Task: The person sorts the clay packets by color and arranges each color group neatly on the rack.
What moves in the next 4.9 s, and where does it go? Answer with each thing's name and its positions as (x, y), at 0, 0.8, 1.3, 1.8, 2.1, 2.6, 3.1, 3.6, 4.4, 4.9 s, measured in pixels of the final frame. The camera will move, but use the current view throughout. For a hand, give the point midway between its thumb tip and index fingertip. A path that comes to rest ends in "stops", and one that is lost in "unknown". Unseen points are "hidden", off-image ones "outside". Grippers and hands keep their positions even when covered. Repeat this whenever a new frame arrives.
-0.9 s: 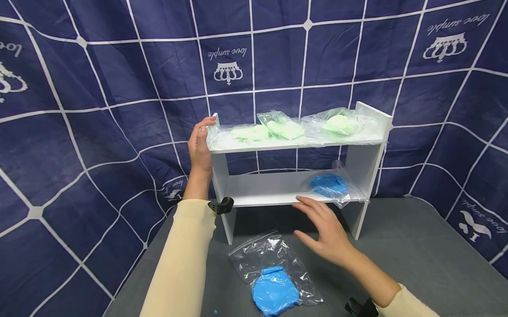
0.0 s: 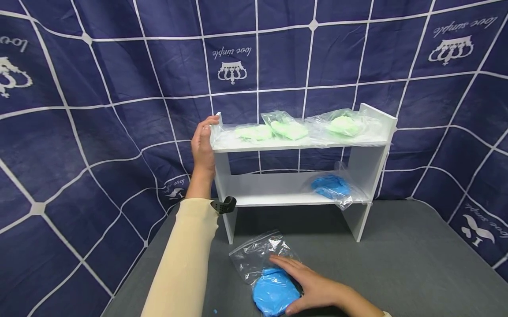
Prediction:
blue clay in clear plastic bag: (274, 283) (274, 283) (274, 285) (275, 279) (278, 268) (280, 257) (284, 227) (280, 193) (271, 187) (271, 187)
right hand: (276, 289) (276, 294) (277, 296) (280, 288) (285, 282) (291, 273) (299, 245) (288, 204) (269, 198) (280, 202)

